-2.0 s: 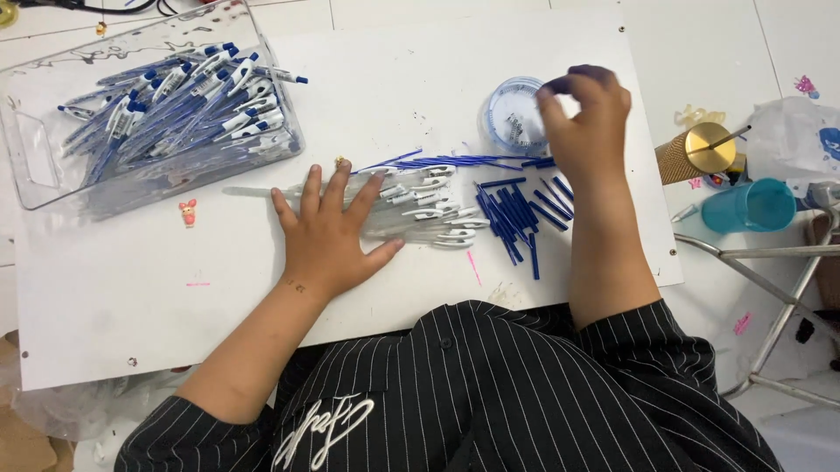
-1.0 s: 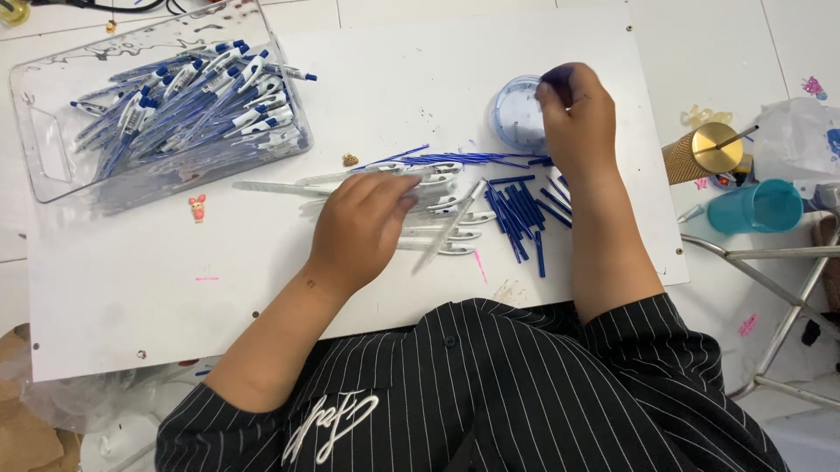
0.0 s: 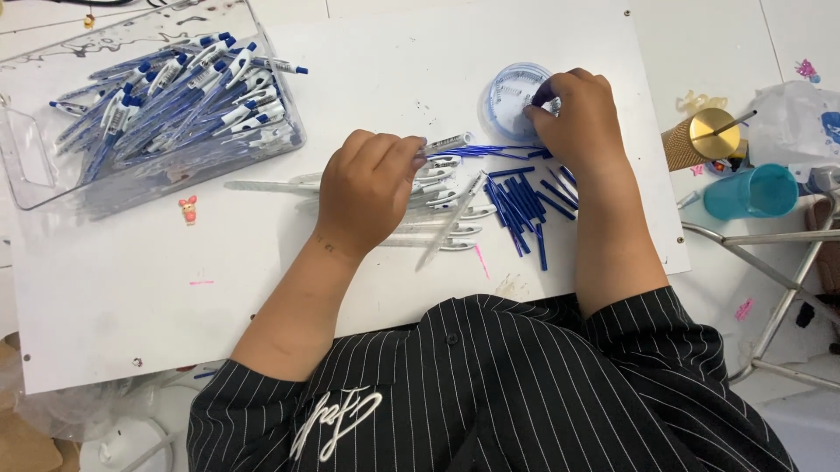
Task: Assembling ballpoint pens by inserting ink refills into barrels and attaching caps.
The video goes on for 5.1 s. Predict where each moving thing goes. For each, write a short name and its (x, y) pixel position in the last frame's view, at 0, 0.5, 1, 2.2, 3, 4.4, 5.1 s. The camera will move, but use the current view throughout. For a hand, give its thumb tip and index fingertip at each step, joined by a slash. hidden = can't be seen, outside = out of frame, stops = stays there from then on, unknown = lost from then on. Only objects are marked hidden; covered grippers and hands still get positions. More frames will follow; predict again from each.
clear pen barrel with white clip: (428, 147) (431, 152) (421, 141) (406, 134) (417, 140) (423, 144) (424, 146)
thin blue ink refill: hidden hidden hidden (504, 95) (482, 117) (466, 128) (460, 135)
small metal spring: hidden (531, 97) (465, 122) hidden hidden hidden hidden
left hand: (415, 158)/(421, 142) (418, 160)/(427, 147) (408, 155)/(426, 126) (389, 150)/(407, 125) (397, 153)/(420, 134) (412, 155)/(424, 135) (415, 157)/(426, 137)
right hand: (532, 113)/(537, 106) (523, 99)/(523, 93) (481, 131)/(472, 120) (531, 97)/(516, 91) (518, 99)/(494, 106) (496, 124)/(489, 116) (516, 114)/(524, 98)

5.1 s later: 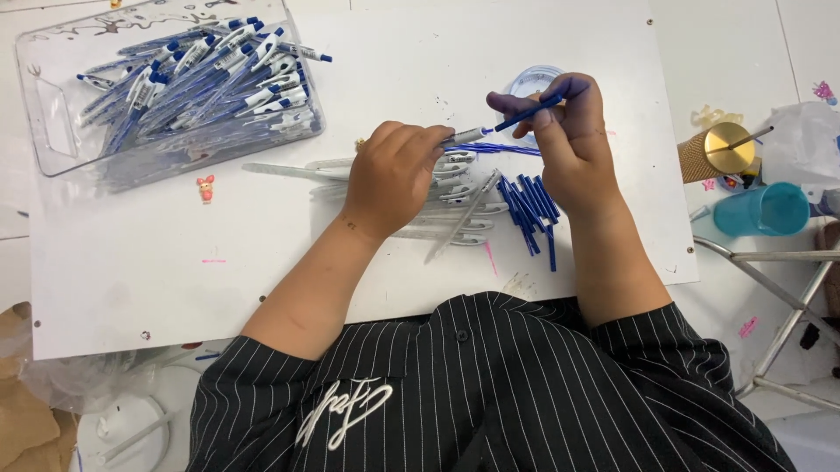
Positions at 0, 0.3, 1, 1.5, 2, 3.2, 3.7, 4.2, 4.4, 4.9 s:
clear pen barrel with white clip: (446, 140) (447, 143) (436, 140) (445, 153) (309, 62) hidden hidden hidden hidden hidden
clear pen barrel with white clip: hidden hidden hidden hidden hidden (397, 153) (423, 139) (434, 144) (433, 140) (420, 125)
blue pen plunger cap: (528, 111) (510, 120) (491, 127) (495, 142) (361, 44) hidden hidden hidden hidden hidden
small metal spring: hidden hidden hidden hidden hidden hidden (461, 136) (457, 140) (463, 136) (454, 115)
left hand: (436, 151)/(450, 132) (442, 152)/(451, 134) (432, 144)/(424, 157) (441, 153)/(434, 173) (314, 53)/(308, 47) (391, 156)/(389, 156) (415, 139)/(417, 130) (426, 143)/(428, 135) (426, 137)/(426, 133) (414, 127)/(412, 121)
right hand: (541, 113)/(550, 97) (519, 126)/(526, 110) (495, 129)/(489, 121) (504, 123)/(489, 157) (575, 82)/(557, 66) (542, 106)/(543, 100) (476, 132)/(470, 127) (470, 139)/(462, 130) (469, 131)/(465, 112) (497, 149)/(491, 136)

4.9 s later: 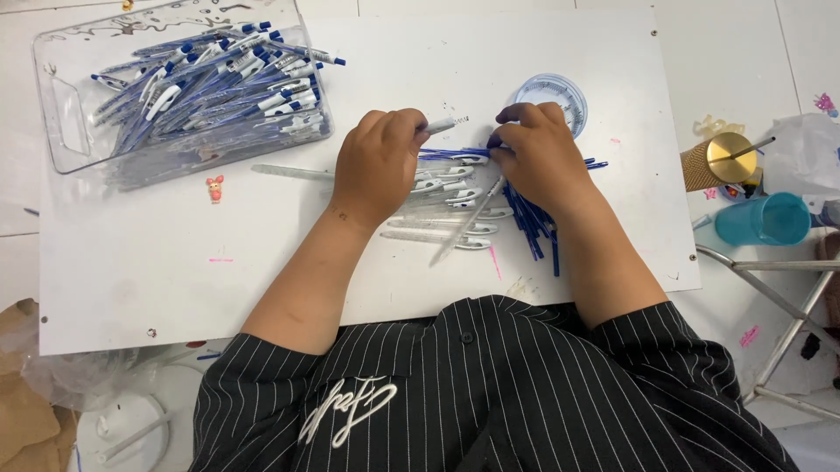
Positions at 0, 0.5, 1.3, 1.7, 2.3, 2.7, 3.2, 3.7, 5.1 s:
clear pen barrel with white clip: (428, 128) (421, 126) (441, 141) (388, 98) (429, 126) (391, 106) (401, 113) (419, 116) (443, 147)
thin blue ink refill: (505, 148) (504, 115) (481, 132) hidden hidden hidden hidden hidden hidden
thin blue ink refill: hidden hidden hidden hidden (535, 144) (522, 177) (501, 185) (501, 185) hidden
left hand: (422, 130)/(420, 125) (415, 131)/(416, 125) (433, 138)/(436, 132) (380, 103)/(391, 92) (429, 138)/(435, 110) (397, 110)/(399, 91) (410, 117)/(412, 96) (412, 124)/(420, 102) (452, 150)/(460, 123)
right hand: (503, 154)/(497, 141) (529, 108)/(522, 108) (481, 142)/(478, 113) (526, 201)/(524, 177) (540, 121)/(534, 97) (532, 150)/(522, 132) (532, 138)/(529, 121) (609, 194)/(614, 180) (484, 134)/(480, 131)

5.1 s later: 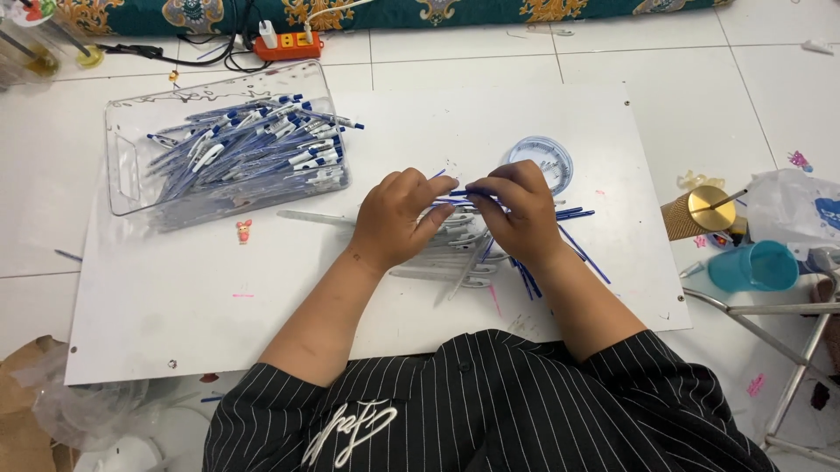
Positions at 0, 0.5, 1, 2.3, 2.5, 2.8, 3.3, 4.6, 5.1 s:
clear pen barrel with white clip: (440, 199) (450, 197) (456, 200) (447, 204) (444, 202) (448, 204) (445, 203) (260, 115) hidden
left hand: (447, 202)/(454, 180) (446, 197)/(450, 185) (450, 200)/(451, 187) (444, 208)/(443, 195) (445, 205)/(445, 188) (443, 212)/(453, 183) (448, 207)/(447, 191) (281, 141)/(286, 103) (426, 227)/(419, 207)
right hand: (474, 188)/(470, 186) (482, 188)/(476, 186) (479, 188)/(473, 189) (472, 198)/(469, 194) (473, 194)/(469, 190) (466, 203)/(467, 188) (480, 189)/(470, 191) (515, 158)/(505, 147) (541, 149)/(545, 143)

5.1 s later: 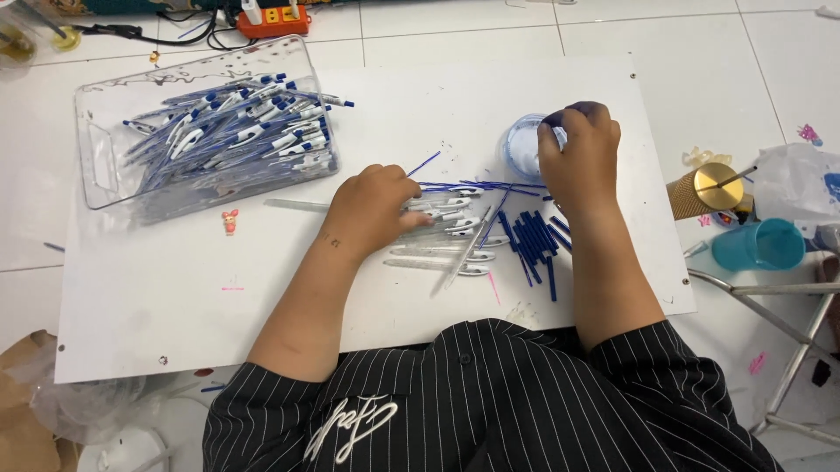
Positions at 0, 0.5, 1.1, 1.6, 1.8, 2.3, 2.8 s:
clear pen barrel with white clip: (417, 203) (423, 201) (429, 195) (429, 186) (430, 182) (435, 181) (448, 192)
left hand: (425, 216)/(417, 195) (419, 205)/(421, 195) (426, 199)/(428, 191) (425, 189)/(431, 178) (427, 186)/(433, 172) (433, 185)/(435, 175) (441, 195)/(447, 184)
right hand: (545, 131)/(549, 124) (542, 155)/(549, 141) (539, 153)/(543, 141) (543, 153)/(544, 143) (540, 153)/(541, 142) (506, 167)/(496, 158) (475, 185)/(463, 178)

